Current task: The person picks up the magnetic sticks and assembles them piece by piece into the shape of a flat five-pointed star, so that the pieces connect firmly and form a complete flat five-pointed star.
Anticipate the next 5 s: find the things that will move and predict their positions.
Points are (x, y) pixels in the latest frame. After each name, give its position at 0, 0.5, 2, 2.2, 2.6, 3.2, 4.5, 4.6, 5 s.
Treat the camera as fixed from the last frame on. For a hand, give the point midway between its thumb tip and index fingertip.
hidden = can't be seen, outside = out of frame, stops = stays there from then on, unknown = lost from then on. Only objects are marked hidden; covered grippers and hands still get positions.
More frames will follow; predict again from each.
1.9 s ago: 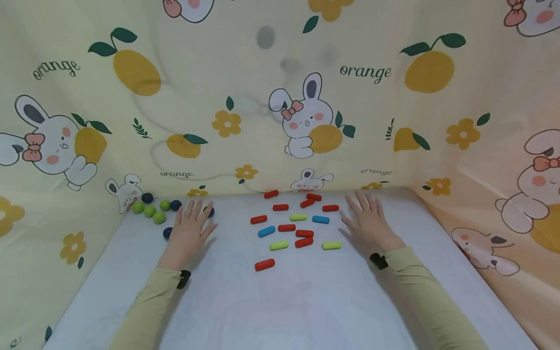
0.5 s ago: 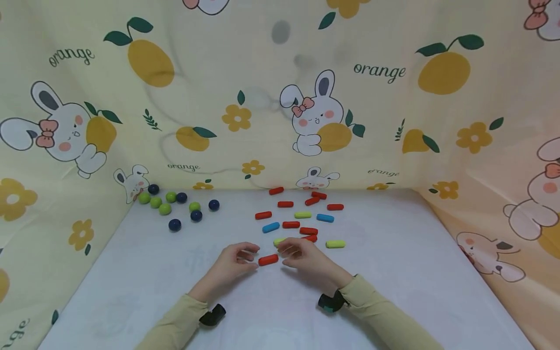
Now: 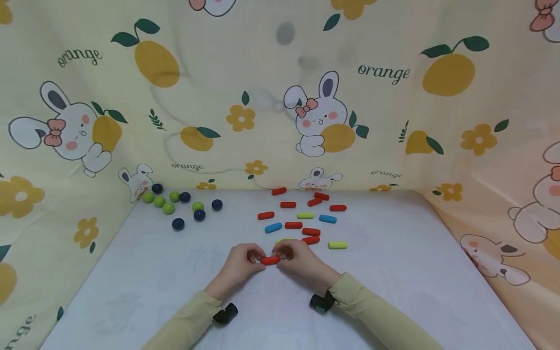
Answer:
red magnetic stick: (270, 261) (265, 268) (278, 271) (278, 271) (278, 271) (277, 271) (274, 274) (274, 275) (272, 279)
dark blue magnetic ball: (178, 225) (178, 225) (178, 224) (178, 225) (186, 229) (247, 261) (258, 268) stops
left hand: (271, 261) (265, 268) (190, 219) (189, 222) (196, 228) (257, 259) (266, 264) stops
right hand: (279, 258) (273, 267) (285, 271) (286, 271) (285, 271) (284, 270) (291, 242) stops

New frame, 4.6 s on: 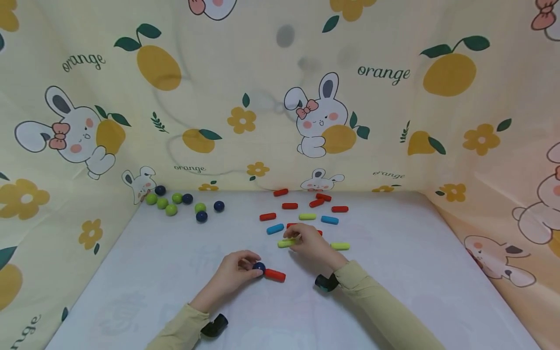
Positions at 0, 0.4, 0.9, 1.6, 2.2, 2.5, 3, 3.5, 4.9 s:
red magnetic stick: (276, 276) (273, 280) (273, 281) (273, 281) (280, 273) (283, 261) stops
dark blue magnetic ball: (259, 268) (259, 268) (260, 268) (260, 268) (265, 278) (275, 275) (280, 274) (282, 272) (290, 271)
lime green magnetic stick: (287, 243) (286, 243) (275, 256) (272, 259) (266, 261) (264, 262) (262, 265) hidden (274, 273)
left hand: (267, 265) (265, 264) (265, 265) (265, 266) (270, 272) (276, 275) (279, 275) (278, 273) (208, 215)
right hand: (292, 243) (289, 243) (279, 254) (281, 254) (284, 270) (287, 257) (289, 259) (283, 271) (293, 270)

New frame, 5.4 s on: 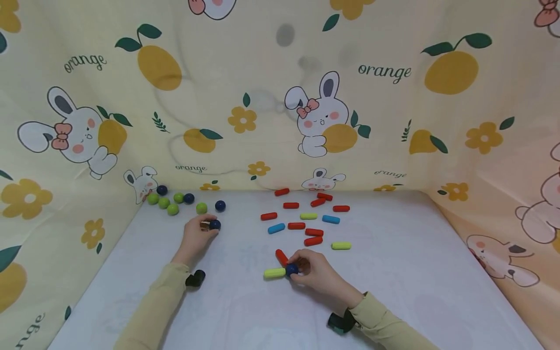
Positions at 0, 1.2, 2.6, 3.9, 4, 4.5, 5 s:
dark blue magnetic ball: (291, 270) (292, 270) (291, 273) (291, 274) (290, 274) (289, 276) (280, 282)
dark blue magnetic ball: (215, 226) (271, 246) (273, 246) (276, 246) (276, 246) (279, 246) (281, 249)
dark blue magnetic ball: (220, 206) (220, 206) (220, 206) (246, 243) (251, 253) (254, 267) (251, 262)
left hand: (222, 224) (276, 241) (228, 190) (256, 240) (260, 249) (265, 266) (260, 259)
right hand: (294, 270) (295, 271) (294, 273) (294, 273) (292, 273) (291, 276) (286, 246)

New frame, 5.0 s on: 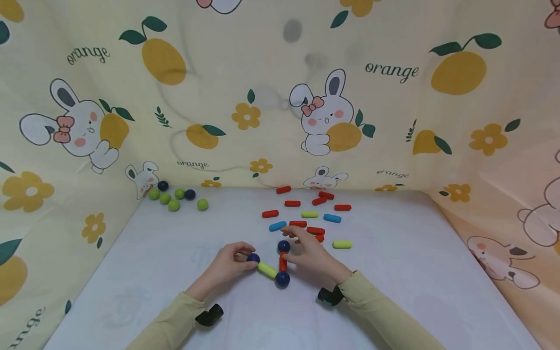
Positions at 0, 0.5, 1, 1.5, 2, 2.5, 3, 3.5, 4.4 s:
red magnetic stick: (283, 262) (280, 268) (274, 278) stops
dark blue magnetic ball: (282, 280) (267, 281) (256, 284) stops
dark blue magnetic ball: (283, 247) (290, 255) (290, 272) stops
dark blue magnetic ball: (254, 260) (256, 249) (263, 250) stops
red magnetic stick: (317, 238) (317, 238) (317, 238) (314, 240) (313, 239) (296, 236) (273, 239) stops
left hand: (262, 257) (265, 246) (271, 249) (271, 248) (270, 248) (270, 248) (269, 249) (269, 249) (274, 241)
right hand: (288, 244) (293, 255) (296, 264) (316, 241) (315, 240) (299, 237) (277, 240) (274, 237) (292, 271)

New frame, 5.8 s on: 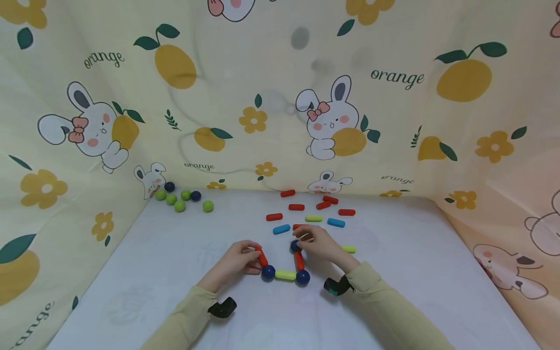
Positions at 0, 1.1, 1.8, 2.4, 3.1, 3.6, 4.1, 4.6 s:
dark blue magnetic ball: (303, 278) hidden hidden hidden hidden (303, 280) (303, 279) (302, 289)
dark blue magnetic ball: (296, 247) (296, 246) (295, 245) (295, 246) (295, 246) (296, 247) (296, 247) (307, 256)
green magnetic ball: (207, 206) (207, 206) (207, 206) (214, 211) (248, 242) (253, 246) (254, 246) (263, 242)
left hand: (266, 250) (252, 232) (216, 198) (224, 212) (256, 236) (265, 245) (265, 242) (274, 245)
right hand: (299, 240) (271, 264) (271, 265) (272, 265) (271, 265) (276, 256) (296, 245) (306, 254)

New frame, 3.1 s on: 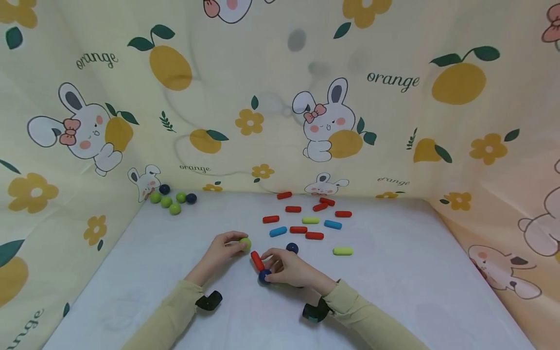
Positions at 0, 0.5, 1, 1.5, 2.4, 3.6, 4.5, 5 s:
red magnetic stick: hidden hidden (297, 265) (302, 274) (301, 283) stops
dark blue magnetic ball: hidden (300, 282) (300, 282) (299, 292) (291, 300) stops
lime green magnetic stick: hidden (283, 279) (283, 280) (282, 285) (276, 289) stops
dark blue magnetic ball: (292, 249) (293, 249) (293, 250) (304, 258) (309, 268) stops
green magnetic ball: (245, 245) (249, 249) (251, 249) (260, 245) (270, 247) stops
lime green magnetic stick: (343, 251) (343, 251) (343, 251) (343, 251) (343, 251) (313, 239) (283, 245) (285, 247)
left hand: (253, 239) (262, 247) (262, 245) (271, 247) (277, 249) (276, 249) (277, 249) (282, 246)
right hand: (268, 268) (273, 259) (292, 247) (303, 256) (311, 265) (315, 240) (287, 245) (301, 243)

